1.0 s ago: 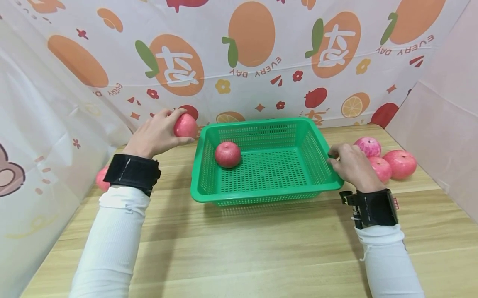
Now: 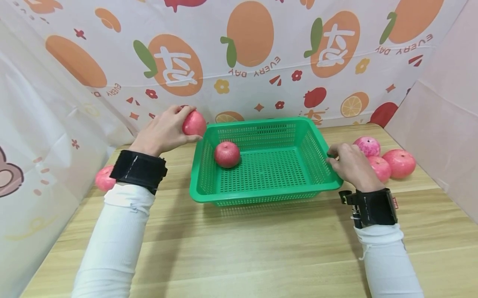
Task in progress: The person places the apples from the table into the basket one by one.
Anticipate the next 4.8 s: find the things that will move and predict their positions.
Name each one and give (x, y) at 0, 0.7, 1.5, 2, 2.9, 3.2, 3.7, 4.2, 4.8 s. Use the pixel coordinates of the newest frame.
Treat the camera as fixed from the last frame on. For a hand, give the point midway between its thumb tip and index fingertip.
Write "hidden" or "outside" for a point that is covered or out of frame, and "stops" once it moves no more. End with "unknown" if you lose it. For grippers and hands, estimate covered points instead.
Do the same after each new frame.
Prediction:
red apple: (193, 125) (203, 124) (211, 123) (217, 124) (228, 124) (231, 125) (236, 126) (239, 126) (243, 126)
left hand: (185, 124) (194, 121) (201, 122) (208, 123) (220, 124) (223, 125) (229, 125) (231, 126) (237, 126)

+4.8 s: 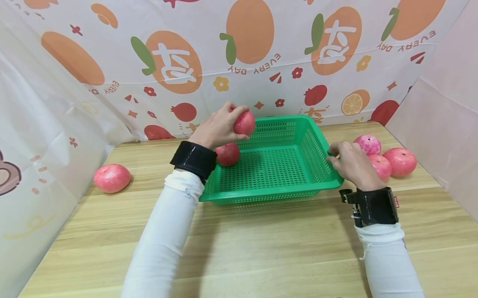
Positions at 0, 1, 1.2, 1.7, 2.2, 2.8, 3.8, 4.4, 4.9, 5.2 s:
red apple: (243, 124) (247, 126) (248, 127) (250, 131) (250, 133) (250, 136) (254, 144) (255, 148) stops
left hand: (236, 124) (239, 127) (239, 128) (242, 132) (243, 134) (243, 137) (247, 144) (247, 149) stops

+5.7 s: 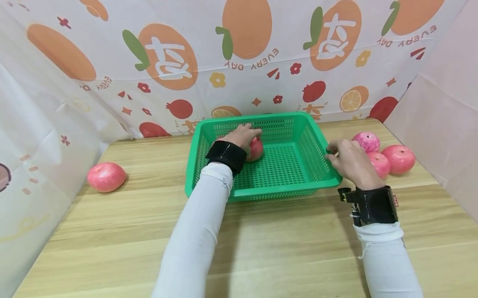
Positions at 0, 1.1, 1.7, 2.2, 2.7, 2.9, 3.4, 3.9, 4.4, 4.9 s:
left hand: (242, 146) (241, 137) (228, 133) (219, 133) (203, 132) (197, 134) (187, 136) (178, 137) (168, 141) (153, 148)

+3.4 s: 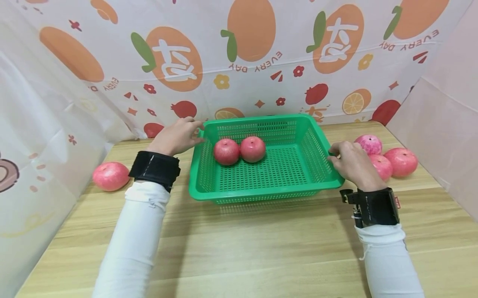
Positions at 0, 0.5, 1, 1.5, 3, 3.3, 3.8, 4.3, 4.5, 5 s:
left hand: (191, 136) (183, 138) (173, 141) (158, 147) (118, 156) (114, 161) (107, 174) (107, 172) stops

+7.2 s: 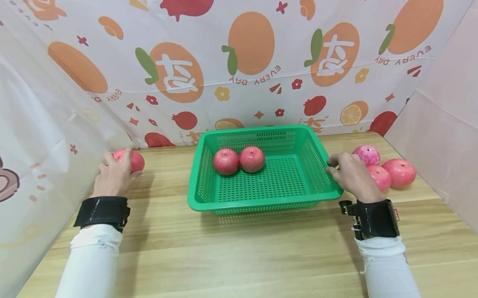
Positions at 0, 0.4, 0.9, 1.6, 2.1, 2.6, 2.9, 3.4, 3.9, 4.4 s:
red apple: (128, 162) (134, 154) (143, 149) (159, 140) (170, 136) (180, 132) (185, 130) (195, 128) (204, 129) (212, 127)
left hand: (122, 161) (128, 154) (137, 150) (153, 140) (163, 136) (172, 133) (178, 132) (189, 130) (197, 132) (206, 130)

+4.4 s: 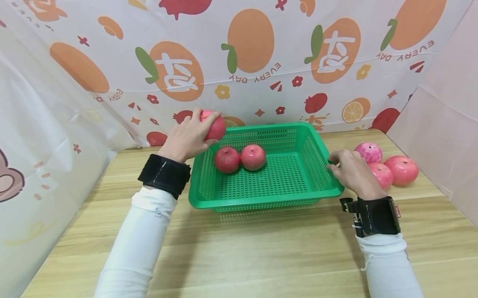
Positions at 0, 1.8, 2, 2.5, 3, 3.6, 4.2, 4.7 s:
red apple: (212, 126) (246, 124) (249, 124) (257, 125) (264, 128) (273, 132) (277, 138) (275, 142)
left hand: (206, 129) (240, 127) (245, 127) (251, 128) (258, 130) (267, 134) (268, 141) (267, 145)

